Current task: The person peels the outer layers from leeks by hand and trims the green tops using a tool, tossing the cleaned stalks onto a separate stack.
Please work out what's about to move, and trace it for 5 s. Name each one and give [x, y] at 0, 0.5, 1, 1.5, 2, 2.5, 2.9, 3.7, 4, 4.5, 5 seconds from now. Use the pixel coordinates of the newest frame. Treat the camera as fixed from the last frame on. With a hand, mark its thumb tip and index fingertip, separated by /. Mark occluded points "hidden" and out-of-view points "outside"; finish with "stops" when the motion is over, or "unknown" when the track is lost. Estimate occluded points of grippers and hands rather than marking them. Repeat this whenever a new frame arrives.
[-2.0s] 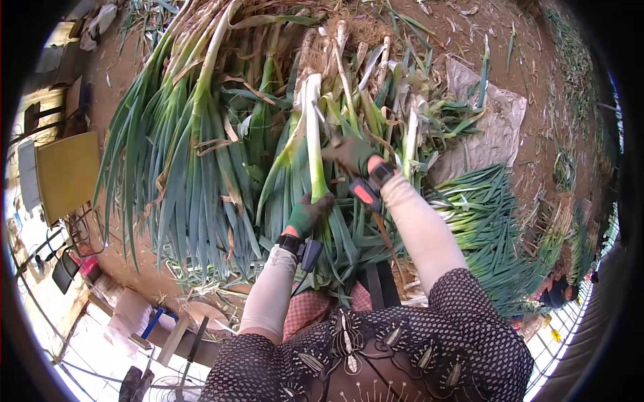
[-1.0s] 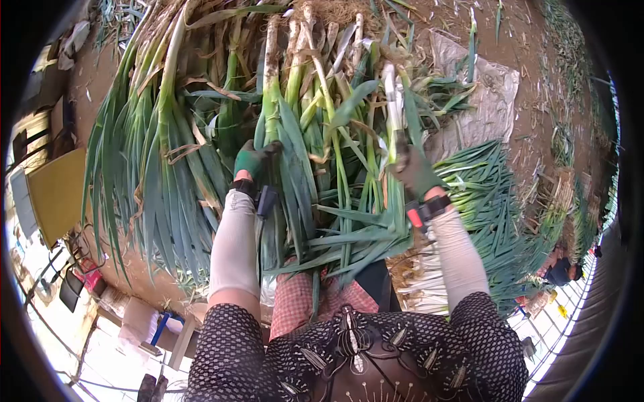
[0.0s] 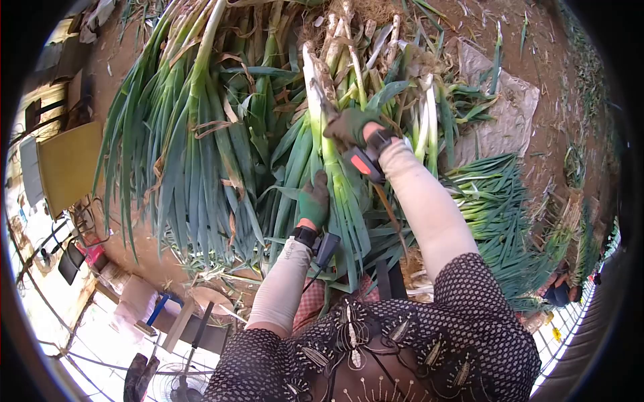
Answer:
thin metal peeling tool: [326, 106] [328, 126] [327, 107] [509, 150] [357, 181] [360, 107] [362, 120] [363, 86] [365, 122] [518, 154] [364, 183]
leek: [328, 156] [329, 166] [342, 158] [478, 179] [413, 139] [413, 139] [413, 139] [413, 139] [413, 139] [413, 139] hidden
leek: hidden hidden hidden [312, 124] [334, 136] [340, 147] [338, 148] [342, 149] [360, 165] [493, 179] [409, 132]
pair of slender leeks: hidden hidden hidden hidden hidden hidden hidden hidden [335, 123] [332, 125] [333, 137]
left hand: [324, 176]/[321, 173] [317, 180]/[315, 179] [344, 182]/[355, 192] [318, 146]/[290, 134] [343, 175]/[319, 163] [348, 177]/[327, 168] [343, 183]/[324, 176] [347, 187]/[329, 185] [369, 198]/[352, 200] [339, 150]/[313, 140] [334, 147]/[330, 153]
right hand: [327, 139]/[336, 136] [332, 157]/[339, 156] [326, 127]/[342, 122] [479, 161]/[489, 152] [351, 209]/[363, 205] [349, 135]/[358, 141] [351, 150]/[361, 157] [350, 107]/[360, 115] [352, 145]/[366, 140] [492, 165]/[496, 155] [364, 215]/[373, 210]

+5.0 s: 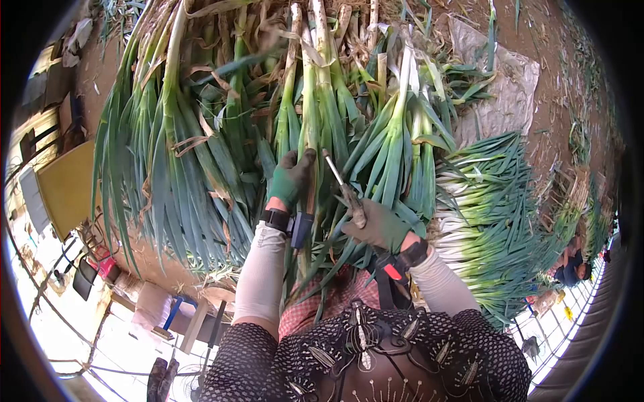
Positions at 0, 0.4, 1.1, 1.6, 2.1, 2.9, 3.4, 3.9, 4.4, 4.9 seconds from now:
thin metal peeling tool: [345, 189] [339, 167] [323, 110] [343, 110] [505, 142] [347, 151] [350, 146] [356, 143] [358, 152] [356, 99]
pair of slender leeks: [310, 141] [307, 149] [307, 170] [333, 170] [466, 167] [391, 141] stops
thick leek: hidden hidden hidden hidden [322, 113] [321, 148] [336, 162] [340, 159] stops
left hand: [313, 151]/[311, 157] [299, 159]/[305, 154] [306, 191]/[314, 191] [313, 194]/[322, 197] [334, 139]/[314, 130] [319, 173]/[323, 173] [351, 189]/[330, 176] [348, 190]/[329, 174] [347, 189]/[327, 173] [347, 191]/[333, 178]
right hand: [346, 223]/[358, 215] [334, 201]/[343, 198] [318, 139]/[330, 144] [328, 142]/[337, 127] [473, 169]/[482, 140] [340, 185]/[350, 187] [341, 183]/[358, 181] [352, 170]/[368, 165] [358, 178]/[365, 174] [353, 132]/[364, 124]

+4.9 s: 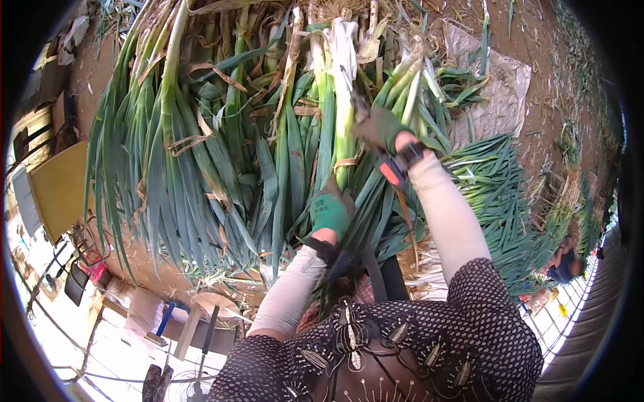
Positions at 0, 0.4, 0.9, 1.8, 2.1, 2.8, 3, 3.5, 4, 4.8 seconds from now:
thin metal peeling tool: [357, 100] [402, 123] [398, 144] [337, 84] [347, 153] [345, 118] [338, 116] [480, 117] [366, 175] [325, 97]
thick leek: [344, 161] [393, 163] [407, 132] [407, 132] [407, 132] [407, 132] [407, 132] [407, 132] [407, 132] hidden
leek: [326, 116] [326, 116] [332, 117] [327, 159] [321, 171] [329, 183] [344, 184] [454, 167] [400, 116] [400, 116]
curved leek: hidden hidden hidden hidden hidden hidden hidden [326, 113] [329, 140] [326, 168]
left hand: [347, 191]/[333, 179] [400, 191]/[403, 185] [342, 152]/[317, 138] [333, 219]/[319, 204] [329, 229]/[330, 216] [332, 248]/[334, 232] [354, 249]/[354, 239] [342, 138]/[312, 126] [338, 181]/[324, 175] [336, 216]/[323, 208]
right hand: [354, 133]/[364, 126] [385, 155]/[397, 118] [400, 170]/[406, 151] [333, 109]/[345, 115] [349, 177]/[362, 169] [341, 144]/[359, 142] [327, 140]/[343, 127] [454, 144]/[462, 119] [369, 205]/[382, 189] [326, 125]/[333, 122]

